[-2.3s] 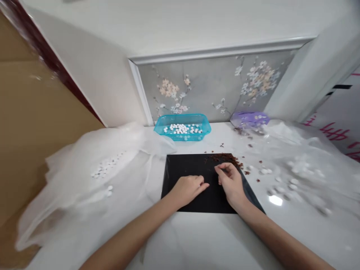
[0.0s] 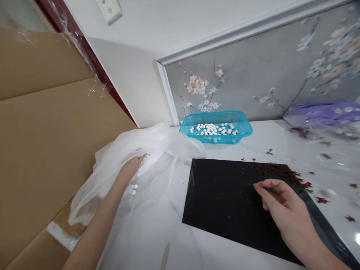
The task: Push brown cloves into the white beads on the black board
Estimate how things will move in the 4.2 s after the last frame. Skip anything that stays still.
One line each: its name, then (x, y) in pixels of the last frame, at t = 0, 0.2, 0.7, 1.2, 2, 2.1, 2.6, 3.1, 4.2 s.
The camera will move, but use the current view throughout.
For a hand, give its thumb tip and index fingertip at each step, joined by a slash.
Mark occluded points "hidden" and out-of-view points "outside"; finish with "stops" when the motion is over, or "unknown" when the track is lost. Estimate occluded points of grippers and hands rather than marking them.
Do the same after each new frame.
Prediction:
handful of white beads: hidden (147, 161) (231, 180) (233, 184) (233, 183) (233, 183) (230, 187) (231, 188) (233, 185)
left hand: (148, 154)/(144, 159) (154, 160)/(151, 164) (236, 181)/(231, 178) (243, 186)/(235, 185) (243, 185)/(235, 186) (243, 185)/(235, 186) (243, 188)/(239, 188) stops
right hand: (254, 184)/(263, 186) (254, 182)/(263, 186) (254, 176)/(262, 180) (254, 176)/(262, 179) (249, 179)/(255, 181) (248, 178)/(254, 182) (245, 182)/(249, 184) (243, 182)/(249, 187) (244, 186)/(242, 186)

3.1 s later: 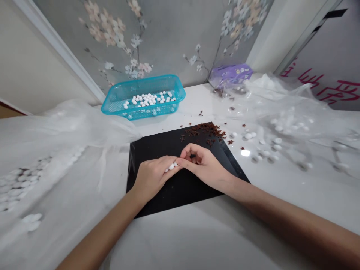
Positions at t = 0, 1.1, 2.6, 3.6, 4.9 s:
handful of white beads: (172, 167) (171, 164) (157, 154) (145, 172) (145, 172)
left hand: (179, 165)/(176, 166) (178, 164)/(176, 163) (168, 158)/(168, 151) (188, 181)/(185, 170) (182, 176)/(183, 173)
right hand: (176, 160)/(183, 161) (179, 163)/(178, 163) (199, 148)/(197, 151) (199, 166)/(191, 166) (191, 175)/(184, 171)

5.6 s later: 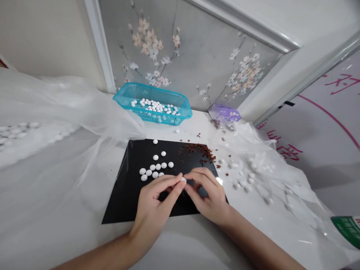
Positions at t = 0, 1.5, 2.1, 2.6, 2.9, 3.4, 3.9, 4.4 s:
white bead: (183, 181) (176, 177) hidden hidden hidden hidden hidden hidden
white bead: hidden (176, 168) (191, 181) (188, 177) (186, 174) (184, 175) (184, 175) (177, 168)
left hand: (183, 186)/(185, 182) (173, 169)/(174, 168) (189, 183)/(192, 184) (187, 178)/(188, 180) (185, 176)/(185, 179) (185, 176)/(184, 183) (184, 177)/(182, 182) (177, 172)/(173, 173)
right hand: (188, 184)/(184, 180) (196, 166)/(191, 165) (198, 176)/(194, 175) (196, 177)/(192, 174) (191, 178)/(192, 171) (190, 179)/(187, 173) (187, 180)/(186, 176) (208, 157)/(205, 153)

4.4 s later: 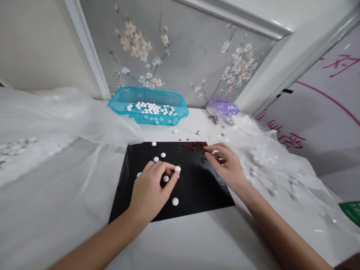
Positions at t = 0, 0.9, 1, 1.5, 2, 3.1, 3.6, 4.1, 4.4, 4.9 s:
white bead: hidden hidden hidden (177, 170) (183, 177) (189, 180) (187, 178) (186, 178) (186, 177) (186, 176)
brown clove: hidden hidden hidden (210, 158) (208, 160) (189, 176) (188, 175) hidden hidden hidden
left hand: (177, 173)/(174, 175) (171, 176)/(165, 178) (171, 177)/(166, 179) (175, 173)/(178, 167) (185, 178)/(183, 175) (188, 183)/(190, 179) (186, 179)/(189, 179) (184, 180)/(188, 180) (184, 181)/(187, 181) (184, 179)/(186, 176)
right hand: (208, 155)/(204, 151) (215, 160)/(212, 160) (215, 159)/(213, 161) (219, 161)/(211, 161) (213, 161)/(210, 160) (195, 177)/(192, 178) (191, 183)/(191, 176) (189, 182)/(186, 179) (189, 182)/(186, 179) (195, 168)/(194, 162)

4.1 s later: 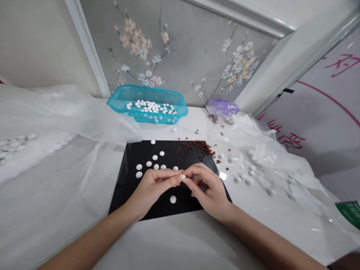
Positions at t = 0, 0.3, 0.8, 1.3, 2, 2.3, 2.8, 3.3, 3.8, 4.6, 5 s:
white bead: hidden hidden hidden hidden hidden hidden (174, 170) (179, 173) (180, 174) (181, 178) (182, 178)
brown clove: hidden hidden hidden hidden hidden hidden hidden (195, 160) (185, 173) (185, 177) (185, 178)
left hand: (181, 179)/(186, 179) (181, 180)/(185, 180) (182, 177)/(184, 174) (172, 175)/(177, 168) (164, 167)/(166, 163) (174, 172)/(178, 168) (177, 173)/(176, 167) (180, 178)/(180, 173) (179, 179)/(179, 174) (180, 182)/(180, 181) (180, 183)/(180, 183)
right hand: (186, 180)/(183, 177) (187, 180)/(184, 177) (193, 167)/(192, 161) (217, 156)/(213, 157) (214, 153)/(210, 152) (213, 154)/(210, 152) (209, 154)/(207, 153) (201, 159)/(198, 163) (187, 171)/(186, 177) (187, 175)/(185, 177) (187, 177)/(186, 177)

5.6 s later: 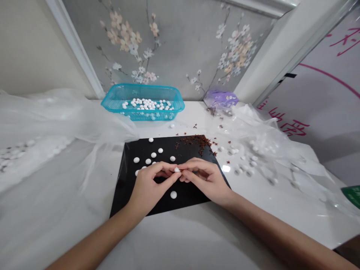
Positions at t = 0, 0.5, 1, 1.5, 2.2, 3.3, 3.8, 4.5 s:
white bead: (173, 194) (173, 194) (179, 185) (181, 172) (180, 174) (178, 172) hidden hidden
left hand: (177, 174)/(178, 171) (175, 179)/(176, 170) (176, 188)/(179, 188) (179, 175)/(183, 171) (179, 177)/(181, 174) (175, 174)/(178, 170) (157, 177)/(154, 172) (181, 176)/(184, 175)
right hand: (185, 173)/(177, 170) (188, 162)/(190, 165) (191, 160)/(192, 163) (189, 168)/(189, 173) (186, 172)/(186, 176) (210, 148)/(214, 149) (218, 152)/(214, 158) (199, 157)/(200, 157)

